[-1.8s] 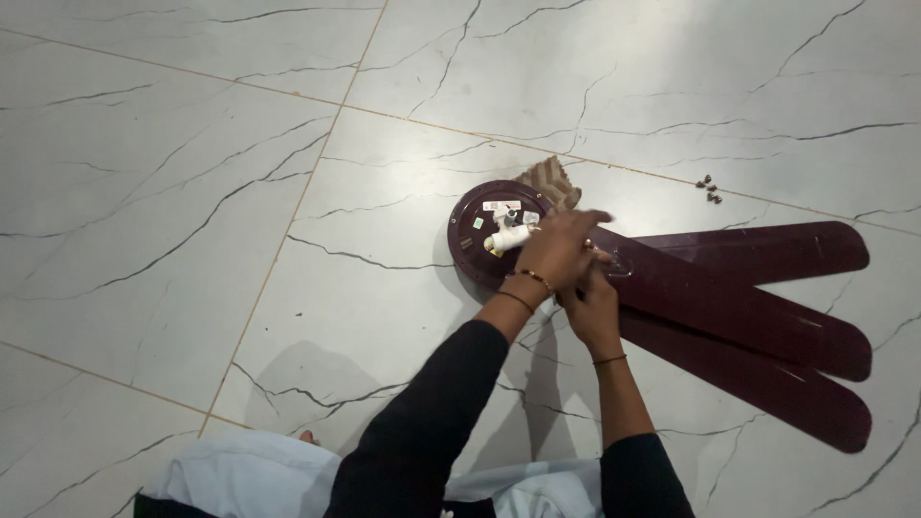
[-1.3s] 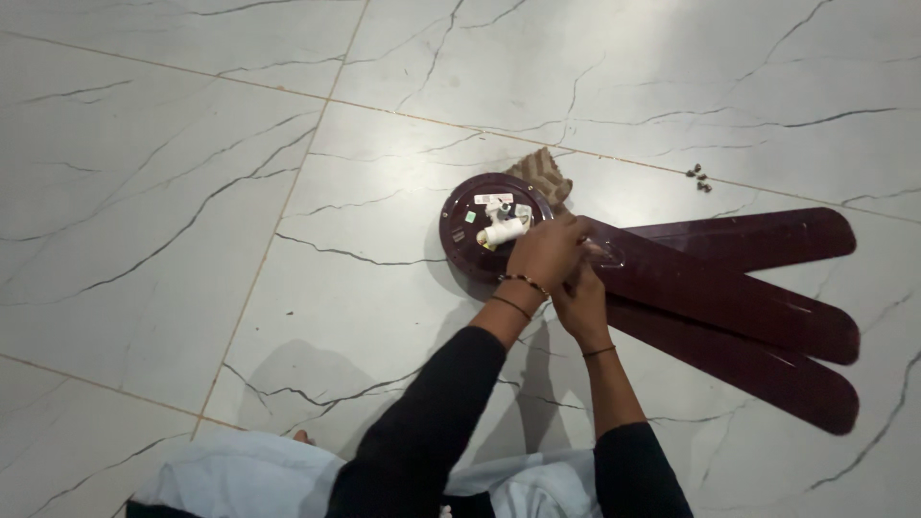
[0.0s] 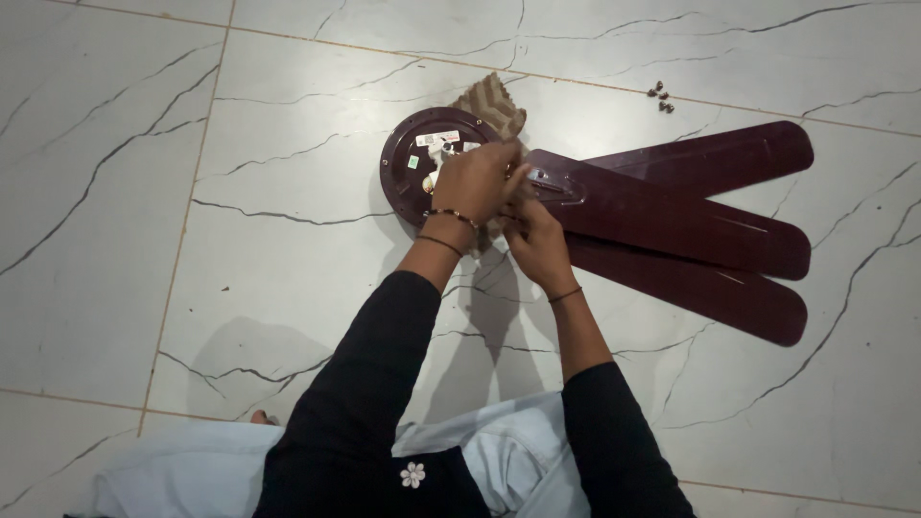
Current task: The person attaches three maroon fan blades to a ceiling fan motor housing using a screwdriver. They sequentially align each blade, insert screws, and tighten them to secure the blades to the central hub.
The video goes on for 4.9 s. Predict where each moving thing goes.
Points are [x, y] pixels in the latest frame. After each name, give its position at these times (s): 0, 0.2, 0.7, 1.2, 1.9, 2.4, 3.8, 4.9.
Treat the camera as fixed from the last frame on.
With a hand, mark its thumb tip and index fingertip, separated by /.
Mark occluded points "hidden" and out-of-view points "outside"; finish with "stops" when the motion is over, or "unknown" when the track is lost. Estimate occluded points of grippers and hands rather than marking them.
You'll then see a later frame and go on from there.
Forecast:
slim screwdriver: [511, 181] [511, 180] [597, 154] [606, 177] [614, 180] [614, 165] [585, 193] [588, 212]
small metal screw: hidden hidden hidden hidden [612, 125] [669, 119] stops
left hand: [533, 167]/[515, 157] [552, 173]/[518, 163] [521, 173]/[521, 166] [513, 167]/[514, 163] [604, 120]/[596, 110] [548, 274]/[542, 221] [524, 267]/[512, 222] [523, 264]/[520, 225]
right hand: [507, 223]/[505, 194] [515, 216]/[516, 199] [573, 185]/[581, 159] [595, 184]/[614, 154] [598, 185]/[614, 161] [594, 178]/[609, 151] [555, 229]/[576, 210] [570, 230]/[586, 233]

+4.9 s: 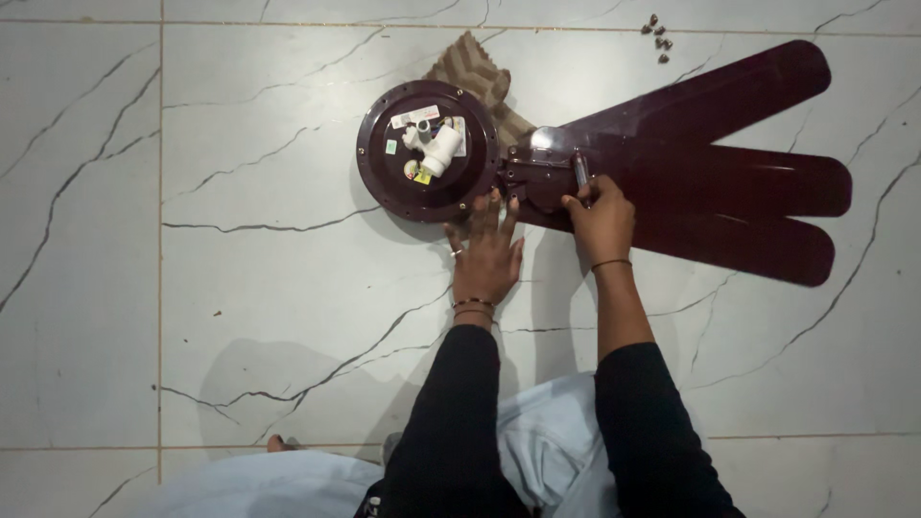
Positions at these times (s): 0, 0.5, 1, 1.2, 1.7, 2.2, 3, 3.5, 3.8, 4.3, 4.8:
maroon fan blade: [688, 176] [688, 176] [691, 183] [698, 183] [689, 184] [683, 189] [718, 131] [667, 168] [667, 167] [670, 158] [668, 159]
slim screwdriver: [583, 178] [570, 215] [555, 238] hidden hidden hidden [587, 247] [575, 249] [589, 255] [599, 257] [599, 267]
left hand: [520, 241]/[513, 201] [526, 223]/[506, 205] [520, 186]/[508, 205] [524, 188]/[510, 211] [519, 196]/[499, 217] [520, 206]/[500, 217] [519, 211]/[502, 219] [517, 217]/[502, 218] [507, 214]/[500, 200] [497, 219]/[503, 189] [502, 221]/[510, 183]
right hand: [566, 200]/[583, 201] [544, 217]/[580, 198] [567, 195]/[565, 203] [570, 196]/[572, 206] [583, 185]/[620, 201] [617, 206]/[622, 218] [622, 165]/[617, 190] [605, 181]/[599, 203] [607, 183]/[597, 206] [624, 184]/[612, 208] [618, 182]/[608, 205]

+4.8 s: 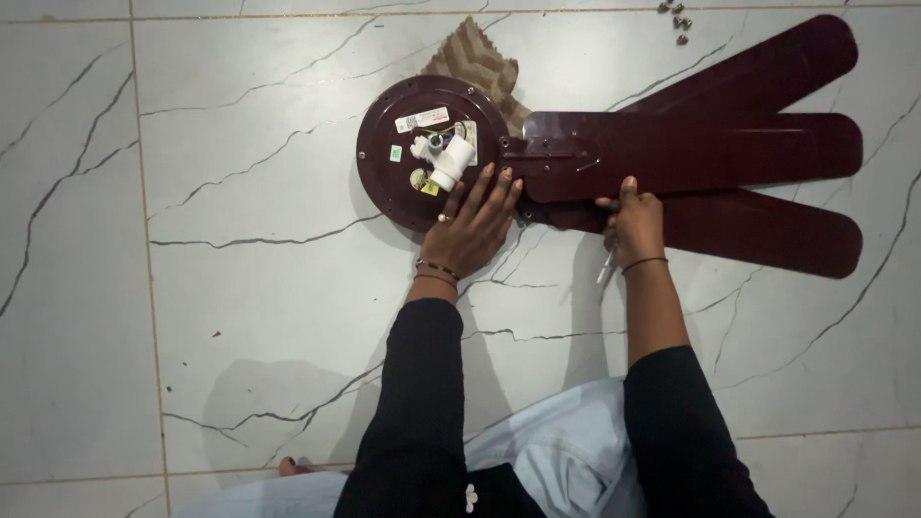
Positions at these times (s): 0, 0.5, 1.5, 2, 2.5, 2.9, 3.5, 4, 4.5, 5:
slim screwdriver: [609, 263] hidden hidden hidden hidden hidden [607, 141] [600, 108] [551, 147] [540, 136]
small metal screw: [682, 40] [682, 40] [578, 92] [525, 134] [526, 134] [515, 141] stops
right hand: [631, 173]/[619, 198] [689, 91]/[702, 102] [584, 98]/[582, 90] [533, 138]/[531, 126] [536, 136]/[536, 125] [535, 146]/[517, 133] [530, 149]/[513, 140] [577, 113]/[588, 76] [562, 148]/[569, 139] [553, 140]/[551, 121]

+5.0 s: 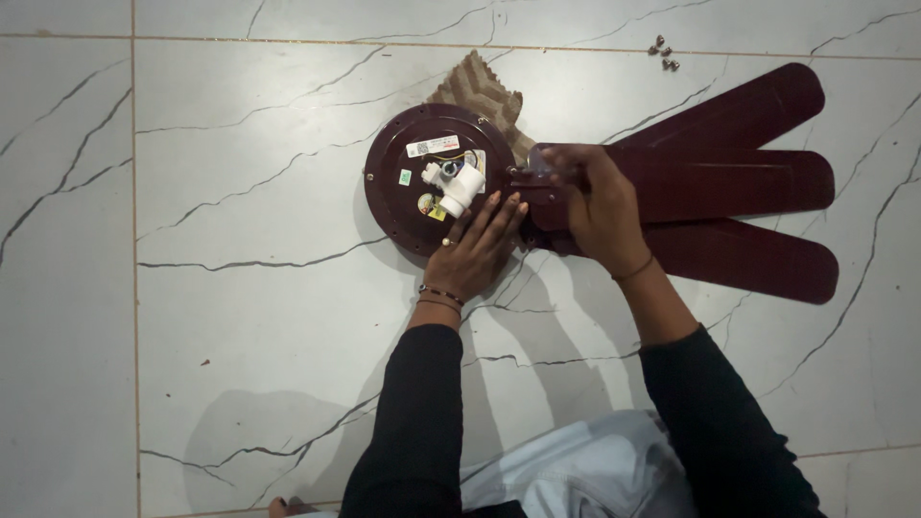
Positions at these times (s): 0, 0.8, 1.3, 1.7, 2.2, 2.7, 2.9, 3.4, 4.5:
right hand: [559, 173]/[560, 155] [543, 160]/[560, 142] [526, 170]/[550, 155] [528, 167]/[555, 151] [527, 176]/[546, 141] [548, 171]/[553, 141] [539, 163]/[565, 152] [535, 162]/[566, 150] [532, 165]/[548, 140]

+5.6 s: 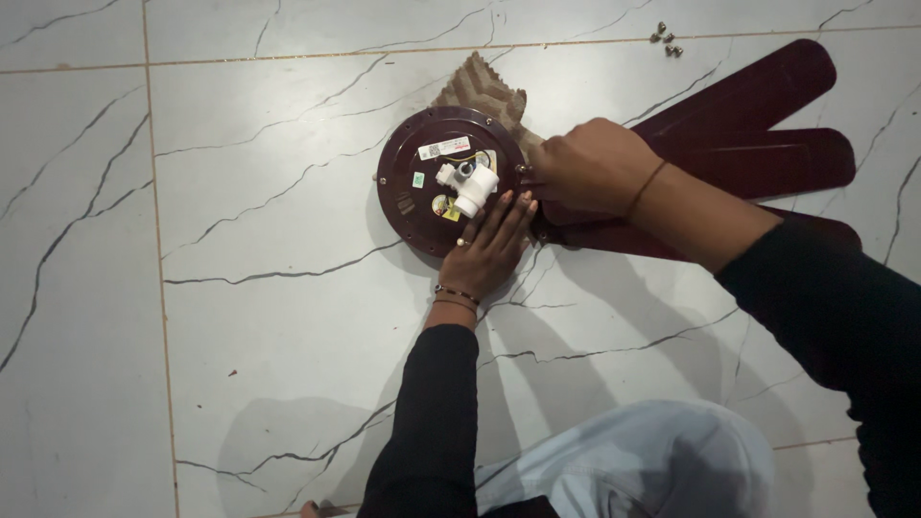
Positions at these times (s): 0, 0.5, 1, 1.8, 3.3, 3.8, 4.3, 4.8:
right hand: [535, 191]/[546, 151] [557, 166]/[549, 153] [534, 173]/[559, 166] [541, 179]/[548, 160] [552, 173]/[565, 160] [529, 176]/[538, 170] [552, 178]/[570, 163] [535, 185]/[554, 176]

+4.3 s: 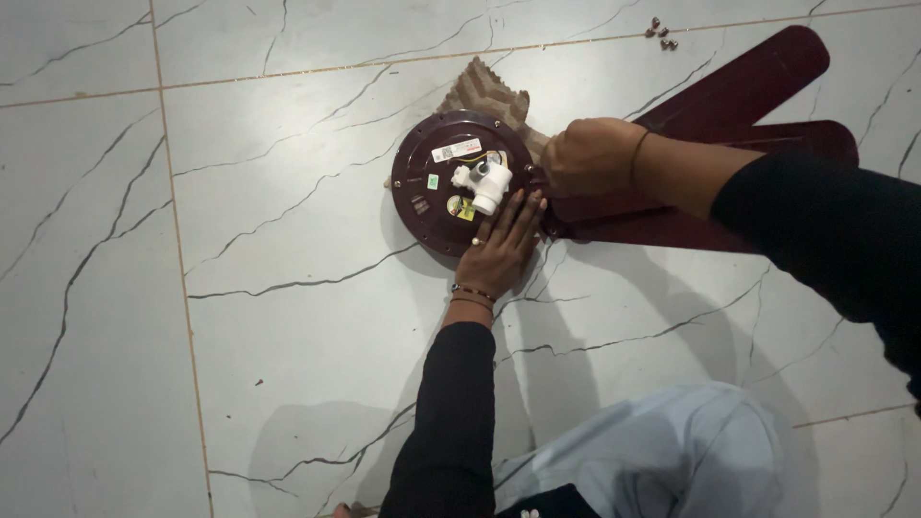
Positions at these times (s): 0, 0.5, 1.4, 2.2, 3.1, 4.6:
slim screwdriver: hidden hidden hidden hidden [686, 167] [770, 140]
small metal screw: hidden hidden [651, 26] [651, 26] [651, 26] [652, 48]
left hand: [533, 237]/[542, 200] [534, 233]/[541, 198] [537, 234]/[545, 198] [533, 235]/[543, 198] [548, 231]/[544, 204] [649, 53]/[636, 47]
right hand: [559, 171]/[576, 154] [543, 178]/[561, 168] [558, 168]/[574, 149] [543, 171]/[561, 161] [671, 173]/[677, 198] [752, 145]/[741, 145]

